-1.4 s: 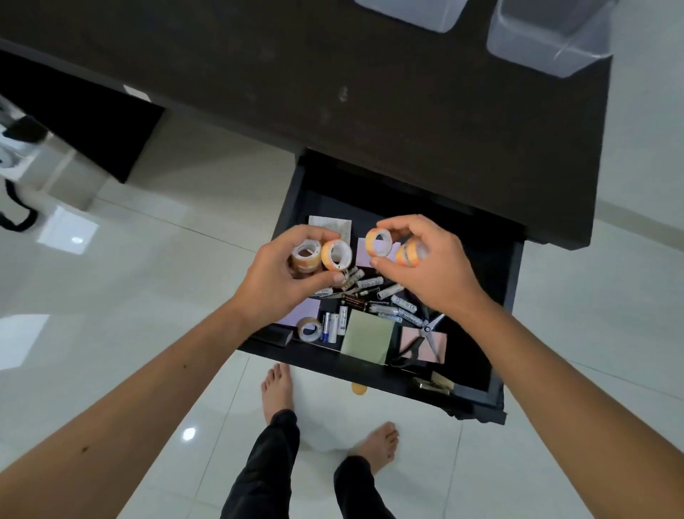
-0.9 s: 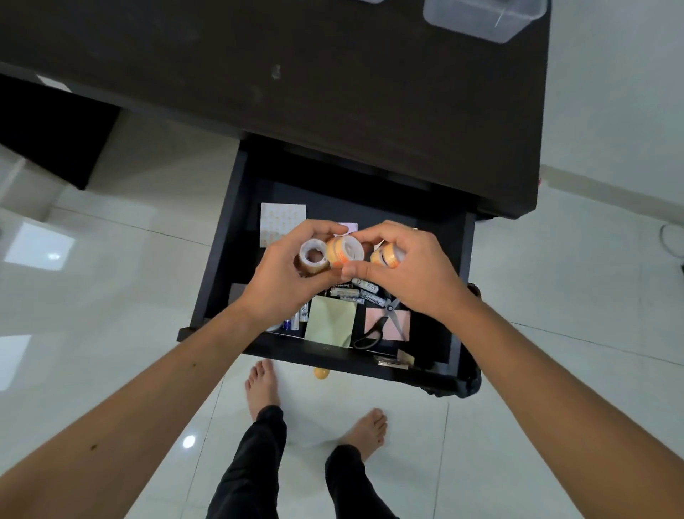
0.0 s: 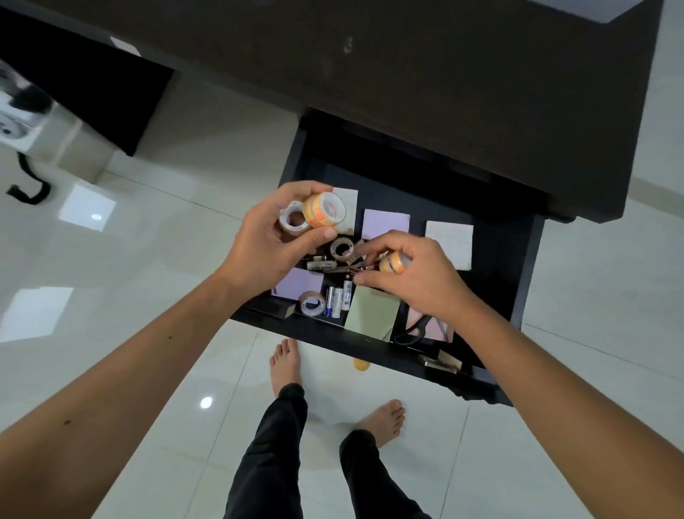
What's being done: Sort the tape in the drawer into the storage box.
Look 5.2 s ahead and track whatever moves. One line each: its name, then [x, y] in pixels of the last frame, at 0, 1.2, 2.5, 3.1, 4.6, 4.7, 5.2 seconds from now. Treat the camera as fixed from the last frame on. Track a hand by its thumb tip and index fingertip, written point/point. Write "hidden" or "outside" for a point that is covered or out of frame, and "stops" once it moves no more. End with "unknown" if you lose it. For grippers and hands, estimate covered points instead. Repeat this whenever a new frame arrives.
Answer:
bunch of orange tape rolls: [311, 213] [289, 224] [289, 225] [286, 218] outside outside outside
bunch of orange tape rolls: [394, 262] [367, 248] hidden [365, 251] hidden hidden outside
clear tape roll: [312, 304] [340, 250] [329, 247] [345, 244] hidden hidden outside
left hand: [331, 230]/[325, 193] [307, 244]/[305, 207] [305, 243]/[304, 204] [302, 238]/[302, 200] outside outside outside
right hand: [356, 279]/[358, 252] [345, 242]/[341, 232] [313, 257]/[328, 244] [334, 255]/[347, 235] outside outside outside

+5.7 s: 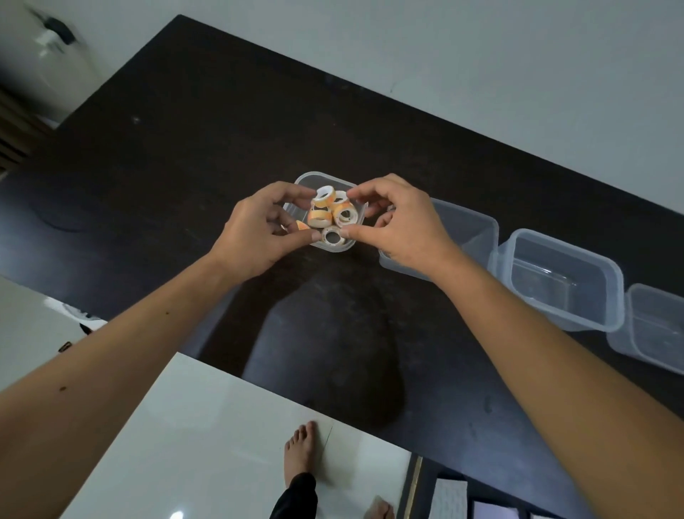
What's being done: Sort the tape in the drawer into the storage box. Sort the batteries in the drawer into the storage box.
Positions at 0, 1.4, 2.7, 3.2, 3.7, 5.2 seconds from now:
left hand: [317, 239]/[314, 198] outside outside outside outside outside
right hand: [342, 231]/[349, 195] outside outside outside outside outside

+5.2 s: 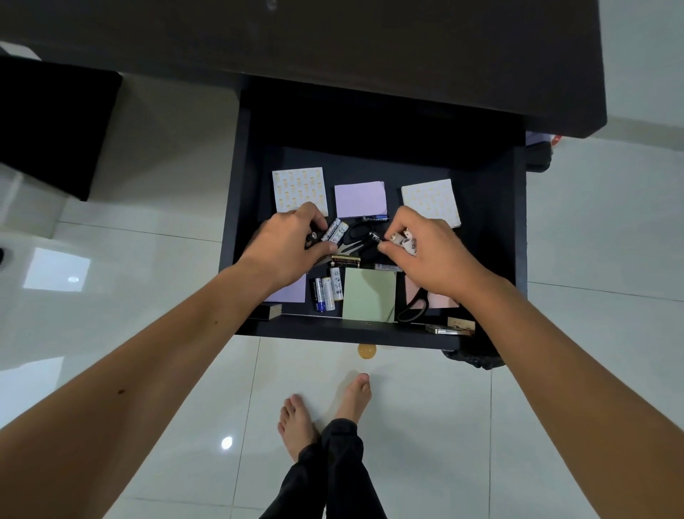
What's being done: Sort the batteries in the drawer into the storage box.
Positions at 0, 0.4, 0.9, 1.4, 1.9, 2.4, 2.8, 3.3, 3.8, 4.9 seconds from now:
bunch of mixed batteries: [327, 233] [329, 238] [337, 228] [335, 226] [326, 222] [327, 245] [333, 249] [331, 237] [315, 240] [324, 258]
bunch of mostly white batteries: [400, 242] [406, 229] [402, 221] [407, 228] [413, 257] [407, 261] [432, 237] [406, 243] [405, 238] [420, 244]
left hand: [336, 244]/[323, 226] [340, 246]/[323, 241] [336, 233]/[330, 229] [335, 228]/[336, 228] [338, 232]/[345, 219] [354, 256]/[344, 249] [349, 269]/[354, 252] [349, 244]/[348, 238] [333, 243]/[351, 234] [347, 266]/[336, 258]
right hand: [381, 245]/[388, 240] [373, 235]/[382, 234] [378, 229]/[380, 219] [384, 234]/[372, 216] [388, 274]/[386, 263] [385, 279]/[388, 273] [407, 242]/[408, 239] [381, 252]/[395, 238] [385, 245]/[395, 228] [394, 253]/[396, 240]

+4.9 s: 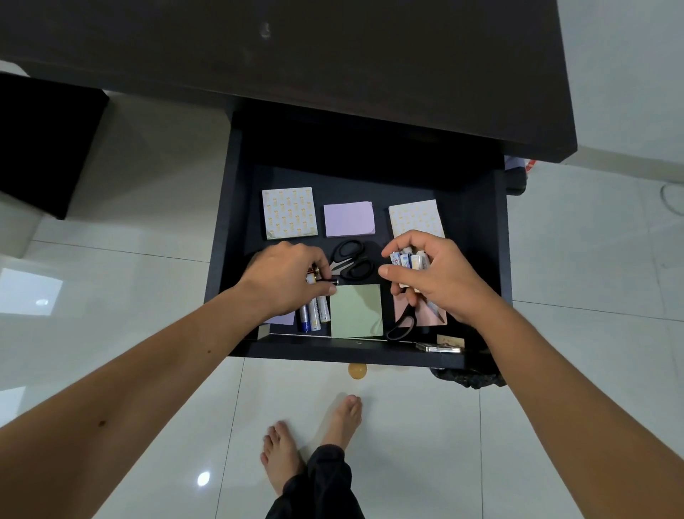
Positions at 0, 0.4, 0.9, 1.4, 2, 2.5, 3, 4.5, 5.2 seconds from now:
bunch of mixed batteries: [314, 275] [313, 256] [284, 243] [232, 250] [226, 242] [224, 249] [262, 265] [302, 287] [314, 293]
bunch of mostly white batteries: [409, 261] [450, 240] [414, 257] [343, 285] [344, 275] [307, 266] [337, 254] [366, 291] [416, 270]
single dark battery: hidden hidden hidden [224, 318] [207, 360] stops
left hand: [337, 284]/[326, 276] [337, 258]/[332, 262] [311, 239]/[331, 231] [273, 267]/[266, 259] [265, 249]/[265, 249] [261, 255]/[261, 252] [294, 284]/[279, 277] [314, 310]/[315, 297] [323, 314]/[314, 287]
right hand: [384, 270]/[385, 258] [411, 240]/[419, 239] [377, 269]/[381, 264] [322, 321]/[309, 278] [319, 291]/[320, 276] [289, 284]/[288, 264] [315, 266]/[303, 245] [347, 311]/[361, 298] [387, 273]/[398, 267]

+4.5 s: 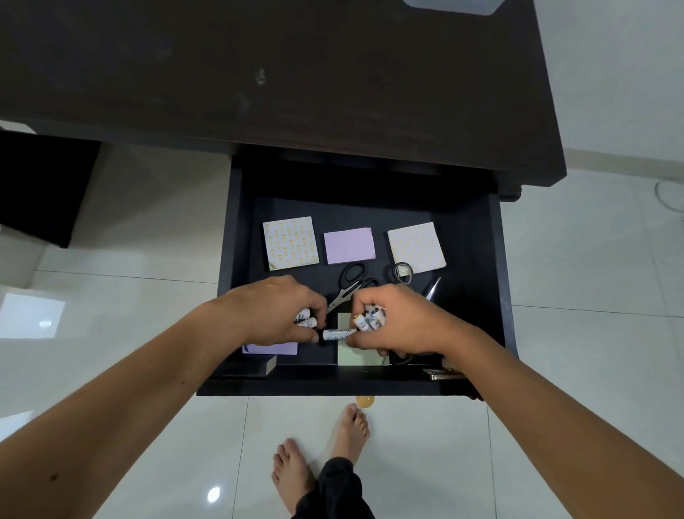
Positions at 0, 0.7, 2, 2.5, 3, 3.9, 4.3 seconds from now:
bunch of mixed batteries: [306, 318] [319, 321] [338, 289] [332, 282] [349, 260] [289, 60] outside
bunch of mostly white batteries: [369, 319] [415, 296] [414, 292] [412, 293] [420, 288] [397, 146] outside
left hand: [319, 340]/[319, 327] [328, 341]/[317, 314] [354, 279]/[368, 270] [350, 271]/[363, 263] [370, 249]/[377, 249] [306, 62]/[323, 69] outside
right hand: [351, 340]/[364, 326] [389, 301]/[399, 295] [391, 292]/[386, 276] [392, 285]/[384, 273] [401, 267]/[394, 257] [389, 68]/[360, 73] outside

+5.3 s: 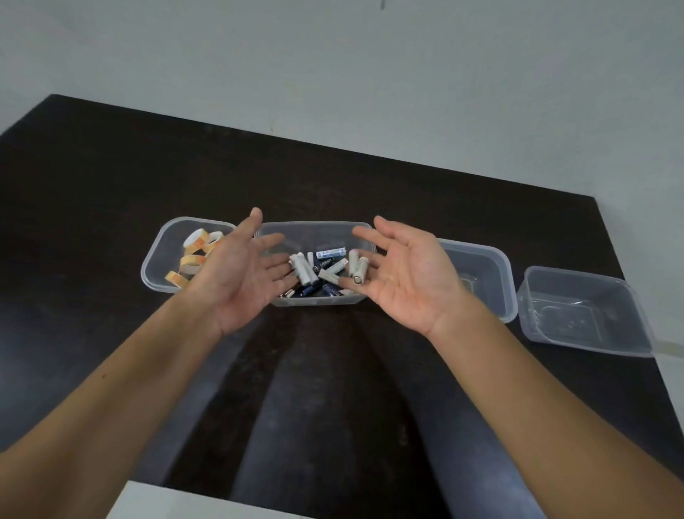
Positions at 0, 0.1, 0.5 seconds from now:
bunch of mixed batteries: [302, 273] [317, 281] [317, 281]
left hand: [265, 214]/[287, 243] [265, 211]/[288, 235] [296, 229]/[322, 229]
right hand: [369, 226]/[349, 234] [366, 226]/[346, 230] [411, 245]/[380, 241]

